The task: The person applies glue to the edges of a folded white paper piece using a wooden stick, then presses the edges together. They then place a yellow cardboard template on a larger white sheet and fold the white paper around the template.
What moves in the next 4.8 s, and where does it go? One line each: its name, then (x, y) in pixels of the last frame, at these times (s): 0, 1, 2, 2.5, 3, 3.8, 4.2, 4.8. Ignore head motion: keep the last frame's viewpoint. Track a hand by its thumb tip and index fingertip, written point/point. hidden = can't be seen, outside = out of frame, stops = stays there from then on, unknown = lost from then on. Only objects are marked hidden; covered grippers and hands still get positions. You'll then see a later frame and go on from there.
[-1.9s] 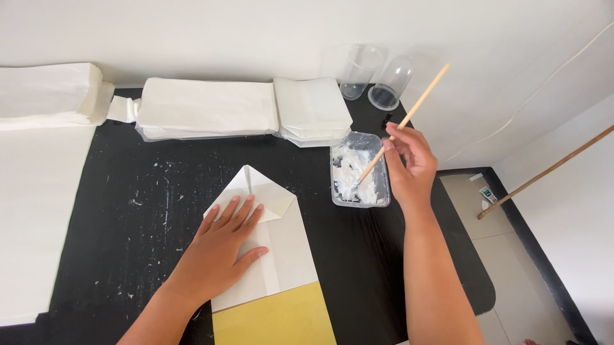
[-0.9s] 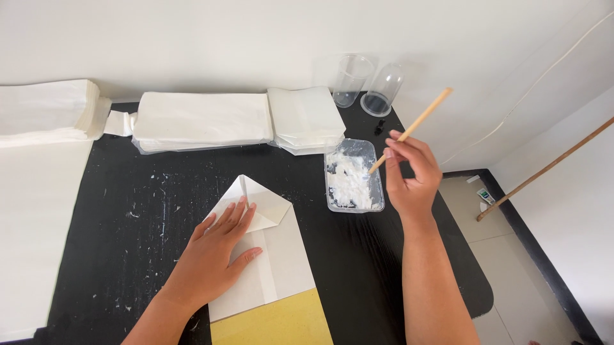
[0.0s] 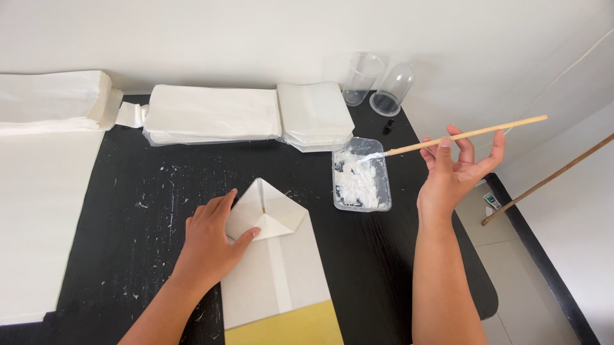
wooden glue brush: (453, 138) (356, 165) (313, 187) (321, 184) (313, 190) (318, 186) (325, 183) (321, 181)
folded white paper bag: (273, 257) (274, 272) stops
yellow cardboard template: (286, 328) (286, 343) stops
left hand: (253, 230)/(233, 192) (301, 261)/(282, 214) stops
right hand: (447, 139)/(497, 134) (356, 165)/(364, 162) (292, 198)/(301, 187) (299, 193)/(310, 184) (290, 201)/(300, 190) (295, 197)/(304, 186) (299, 192)/(309, 182) (302, 188)/(316, 179)

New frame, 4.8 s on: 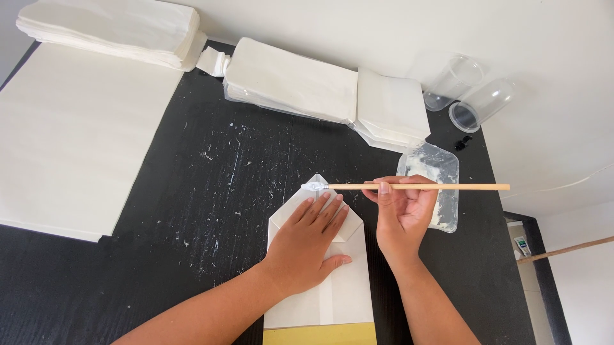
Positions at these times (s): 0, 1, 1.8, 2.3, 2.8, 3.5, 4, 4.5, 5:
wooden glue brush: (406, 187) (415, 188) (410, 188) (416, 188) (416, 187) (419, 189) (419, 189) (414, 190) (422, 189)
left hand: (350, 259)/(346, 208) (352, 260)/(347, 208) (350, 247)/(336, 200) stops
right hand: (382, 188)/(400, 182) (387, 186)/(405, 181) (383, 188)/(400, 182) (386, 186)/(405, 181) (387, 185)/(406, 181) (389, 187)/(409, 183) (389, 186)/(410, 183) (383, 189)/(404, 185) (393, 186)/(414, 183)

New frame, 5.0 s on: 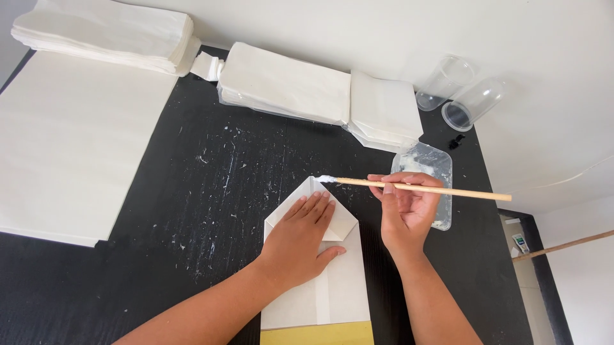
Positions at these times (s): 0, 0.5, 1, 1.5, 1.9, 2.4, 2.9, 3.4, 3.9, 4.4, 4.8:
wooden glue brush: (413, 188) (417, 189) (441, 180) (431, 179) (434, 177) (417, 177) (433, 176) (423, 177) stops
left hand: (343, 248)/(333, 203) (341, 247)/(330, 207) (343, 245)/(329, 212) (322, 219)/(301, 174) (320, 223)/(306, 169) (321, 222)/(318, 185) (319, 226)/(317, 186) (320, 231)/(321, 185) stops
right hand: (385, 185)/(405, 181) (388, 185)/(409, 180) (426, 176)/(447, 170) (429, 173)/(447, 169) (433, 173)/(452, 168) (425, 173)/(436, 169) (433, 172)/(446, 167) (417, 176)/(432, 157) (419, 176)/(435, 155) (415, 176)/(431, 156) (413, 175)/(427, 156)

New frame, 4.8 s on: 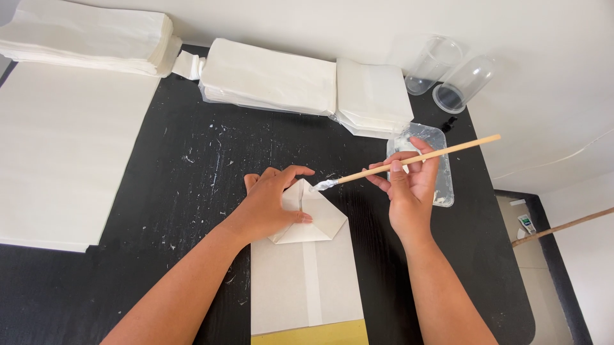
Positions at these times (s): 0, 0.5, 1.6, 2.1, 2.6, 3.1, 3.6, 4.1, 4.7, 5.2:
wooden glue brush: (408, 161) (412, 161) (410, 161) (414, 161) (400, 158) (405, 157) (406, 155) (407, 155) (460, 147) (469, 140)
right hand: (399, 162)/(413, 141) (403, 162)/(416, 142) (400, 163)/(413, 143) (408, 158)/(422, 147) (395, 153)/(409, 145) (398, 154)/(413, 144) (395, 154)/(410, 143) (395, 153)/(410, 144) (447, 147)/(468, 133) (456, 143)/(463, 133)

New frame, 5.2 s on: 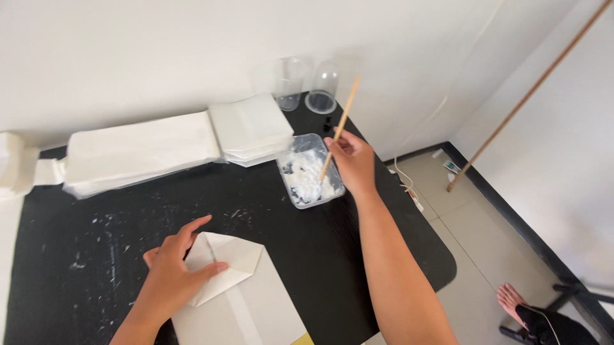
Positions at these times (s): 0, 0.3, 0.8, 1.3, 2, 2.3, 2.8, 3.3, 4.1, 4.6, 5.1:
wooden glue brush: (339, 132) (329, 140) (316, 140) (307, 138) stops
yellow cardboard template: (303, 340) (303, 340) (303, 340) (303, 340) outside outside outside outside stops
left hand: (225, 263)/(209, 218) (225, 262)/(207, 218) (225, 264)/(210, 220) (224, 270)/(206, 223) (217, 300)/(198, 243) (216, 291)/(200, 243) (217, 286)/(210, 256) (214, 289)/(216, 269) (205, 281)/(201, 257) (203, 284)/(189, 256) (200, 284)/(196, 253)
right hand: (326, 140)/(331, 129) (321, 145)/(323, 136) (317, 145)/(320, 136) (264, 191)/(254, 179) (234, 279)/(214, 227) (236, 275)/(217, 225) (232, 273)/(222, 253) (227, 276)/(214, 257) (232, 269)/(222, 250) (236, 250)/(233, 239) (231, 254)/(221, 240)

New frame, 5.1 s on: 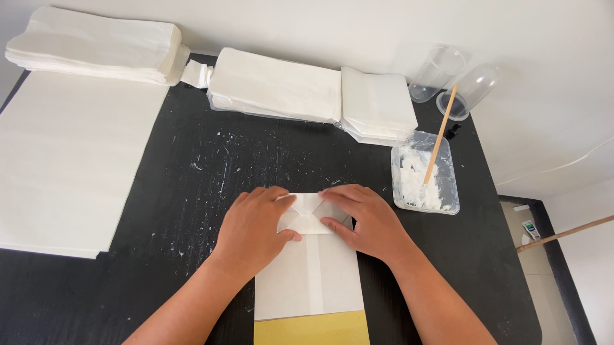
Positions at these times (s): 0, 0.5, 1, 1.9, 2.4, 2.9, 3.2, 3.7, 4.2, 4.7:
left hand: (291, 232)/(294, 202) (295, 232)/(299, 217) (289, 232)/(289, 200) (289, 230)/(295, 218) (293, 231)/(297, 217) (291, 232)/(297, 220) (292, 231)/(298, 220) (292, 243)/(298, 220) (281, 217)/(282, 208) (288, 232)/(290, 218)
right hand: (325, 219)/(320, 201) (324, 217)/(315, 210) (324, 218)/(317, 202) (323, 225)/(316, 219) (317, 230)/(313, 215) (321, 228)/(317, 218) (322, 227)/(321, 220) (318, 231)/(313, 209) (322, 231)/(325, 210) (323, 232)/(320, 217)

